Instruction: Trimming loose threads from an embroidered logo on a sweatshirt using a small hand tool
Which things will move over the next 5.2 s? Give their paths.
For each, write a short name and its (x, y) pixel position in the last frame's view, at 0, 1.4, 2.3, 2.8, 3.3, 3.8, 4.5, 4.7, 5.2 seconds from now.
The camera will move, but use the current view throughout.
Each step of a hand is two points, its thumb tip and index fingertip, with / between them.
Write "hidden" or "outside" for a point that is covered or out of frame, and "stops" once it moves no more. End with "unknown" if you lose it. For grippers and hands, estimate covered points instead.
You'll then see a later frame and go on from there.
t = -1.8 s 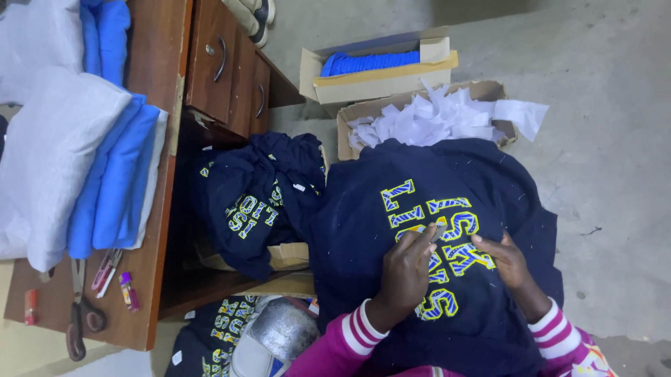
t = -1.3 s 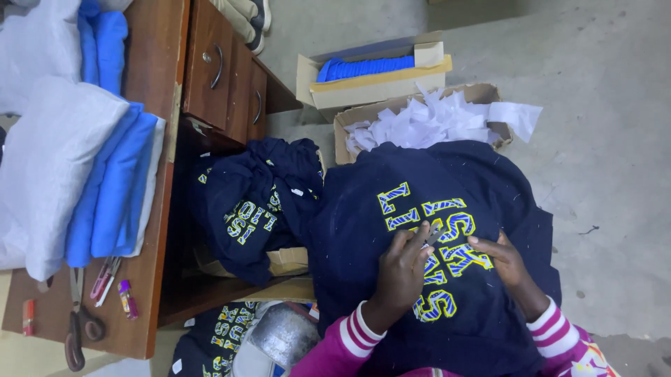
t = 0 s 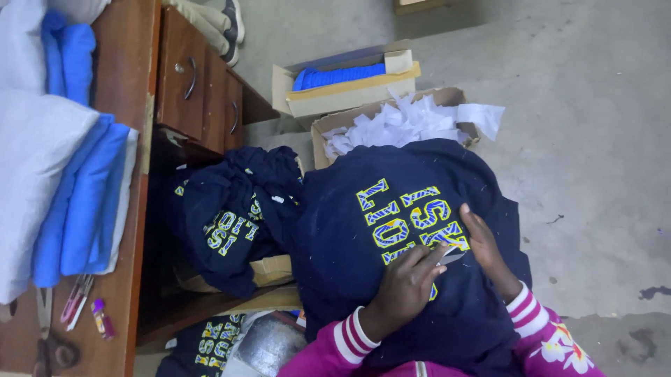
small metal thread snips: (449, 257) hidden hidden (270, 241) (250, 250) (215, 266) (436, 358) (391, 317) (306, 238)
navy ISK LIONS sweatshirt: (411, 230) (412, 214) (441, 209) (442, 210) (448, 209) (445, 216) stops
navy ISK LIONS sweatshirt: (236, 222) (236, 222) (236, 222) (248, 223) (225, 217) (244, 234) (414, 278) (413, 272) (398, 275)
left hand: (442, 266)/(447, 246) (434, 308)/(443, 302) (246, 224)/(253, 222) (270, 234)/(271, 237) (197, 271)/(181, 257) (240, 263)/(248, 262) (451, 376)/(467, 357) (405, 357)/(428, 338) (324, 233)/(330, 239)
right hand: (463, 230)/(463, 207) (356, 273)/(333, 267) (388, 195)/(380, 172) (381, 226)/(375, 203) (384, 219)/(377, 197) (365, 227)/(353, 224) (440, 229)/(413, 238) (453, 265)/(426, 261) (481, 340)/(423, 282)

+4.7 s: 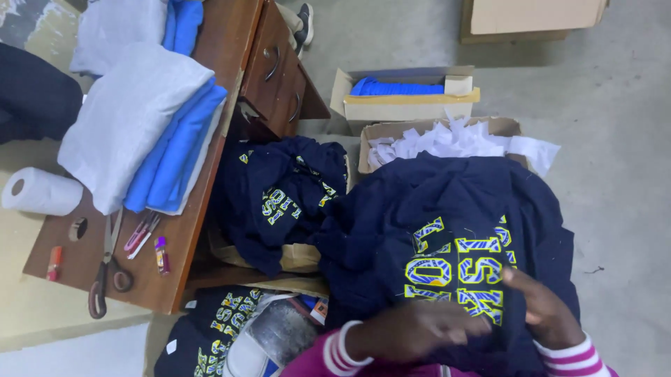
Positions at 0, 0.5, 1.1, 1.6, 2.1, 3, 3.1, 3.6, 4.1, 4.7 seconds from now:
small metal thread snips: (435, 300) (363, 216) (367, 198) (374, 173) (445, 342) (436, 347) (439, 344) (453, 330) (446, 274) (450, 267)
navy ISK LIONS sweatshirt: (453, 272) (450, 284) (443, 274) (451, 242) (457, 211) (458, 228) (456, 229) (454, 232) (467, 216) (466, 212)
left hand: (450, 331)/(473, 321) (381, 214)/(383, 223) (365, 194)/(359, 207) (370, 153)/(374, 144) (446, 326)/(473, 319) (427, 334)/(465, 330) (426, 304)/(447, 301) (461, 320)/(481, 315) (446, 280)/(450, 257) (445, 271)/(450, 256)
right hand: (498, 268)/(468, 263) (526, 331)/(467, 277) (480, 352)/(436, 296) (542, 253)/(511, 252) (527, 266)/(515, 250) (505, 285)/(500, 269) (495, 284)/(492, 265) (477, 308)/(471, 283) (472, 295)/(474, 268) (475, 301)/(476, 274)

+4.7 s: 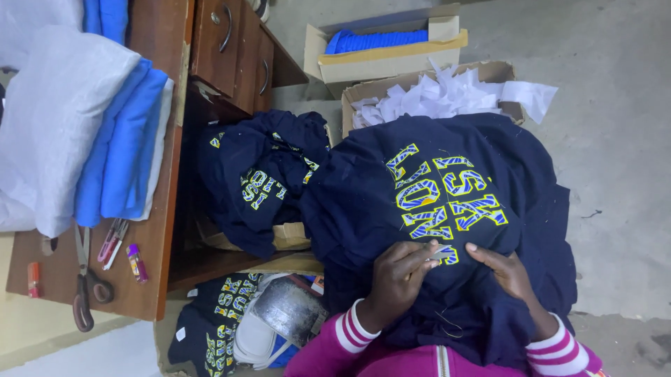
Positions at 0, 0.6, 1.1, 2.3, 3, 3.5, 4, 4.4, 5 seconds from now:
small metal thread snips: (437, 256) (433, 254) (434, 254) (386, 228) (421, 229) (421, 229) (425, 229) (428, 220) (424, 223)
navy ISK LIONS sweatshirt: (446, 205) (444, 206) (443, 206) (433, 199) (439, 201) stops
left hand: (432, 260)/(436, 244) (428, 258)/(436, 243) (429, 256)/(437, 243) (402, 231)/(402, 215) (412, 234)/(414, 220) (415, 235)/(417, 220) (419, 236)/(417, 216) (417, 228)/(419, 210) (416, 228)/(417, 209)
right hand: (469, 278)/(470, 249) (467, 276)/(470, 248) (467, 276)/(469, 249) (462, 232)/(456, 220) (482, 237)/(467, 231) (479, 240)/(467, 232) (464, 245)/(457, 225) (461, 257)/(451, 238) (460, 253)/(448, 243)

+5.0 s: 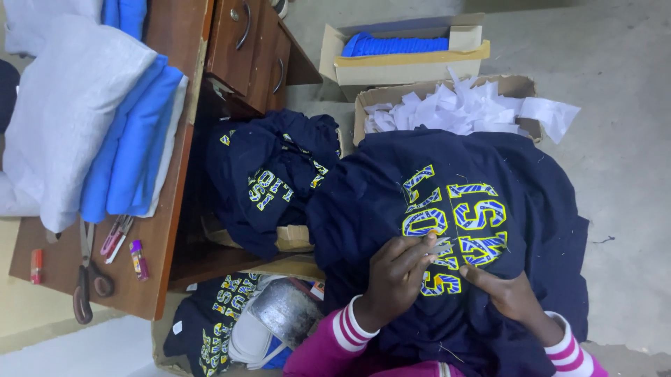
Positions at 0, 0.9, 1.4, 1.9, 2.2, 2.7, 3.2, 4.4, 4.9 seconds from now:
small metal thread snips: (439, 249) (445, 247) (444, 249) (446, 248) (449, 249) (447, 252) (444, 248) (465, 261) (470, 260)
left hand: (430, 253)/(433, 235) (436, 254)/(439, 237) (435, 255)/(439, 239) (435, 255)/(438, 236) (439, 256)/(445, 240) (436, 258)/(440, 240) (435, 256)/(437, 238) (458, 264)/(459, 244) (460, 266)/(466, 250)
right hand: (472, 278)/(460, 267) (460, 266)/(463, 241) (460, 266)/(466, 237) (469, 292)/(461, 266) (461, 271)/(462, 251) (467, 280)/(458, 266) (466, 281)/(456, 267) (498, 247)/(496, 221) (498, 251)/(492, 226)

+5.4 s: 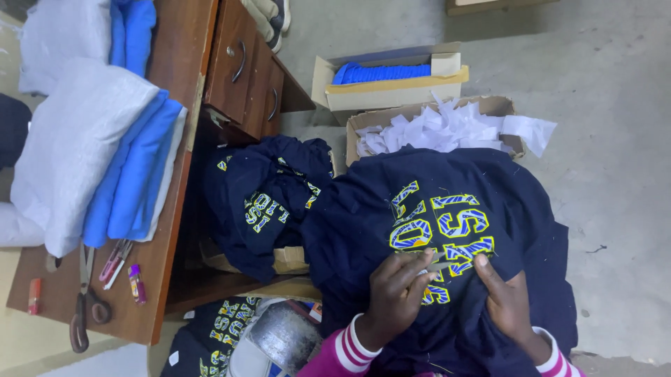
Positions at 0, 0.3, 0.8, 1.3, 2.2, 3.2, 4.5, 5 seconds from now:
small metal thread snips: (438, 266) (446, 265) (440, 268) (441, 268) (442, 267) (452, 270) (424, 251) (418, 253)
navy ISK LIONS sweatshirt: (440, 237) (439, 236) (438, 240) (435, 239) (428, 235) (430, 237) (438, 251) (438, 252)
left hand: (432, 269)/(431, 250) (435, 271)/(439, 256) (429, 274)/(434, 256) (428, 276)/(435, 262) (433, 252)/(445, 226) (458, 277)/(458, 243) (423, 258)/(419, 234) (418, 258)/(415, 238)
right hand: (478, 254)/(475, 232) (482, 258)/(468, 239) (475, 259)/(475, 235) (475, 260)/(470, 238) (510, 252)/(504, 229) (483, 234)/(453, 235) (483, 282)/(481, 269) (484, 284)/(466, 258)

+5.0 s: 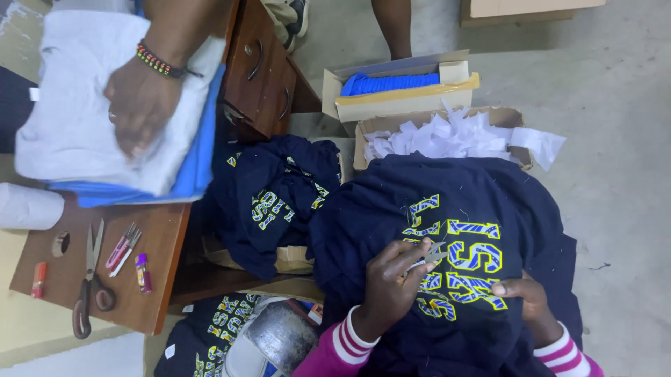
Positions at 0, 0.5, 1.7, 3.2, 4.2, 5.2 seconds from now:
small metal thread snips: (431, 254) (435, 249) (437, 259) (447, 256) (442, 259) (463, 272)
left hand: (430, 260)/(429, 240) (429, 257)/(431, 243) (441, 265)/(437, 242) (442, 268)/(440, 248) (441, 264)/(436, 243) (452, 276)/(464, 258)
right hand: (492, 291)/(475, 265) (481, 301)/(465, 275) (469, 255)/(465, 220) (456, 269)/(452, 253) (496, 250)/(496, 258) (488, 265)/(482, 258)

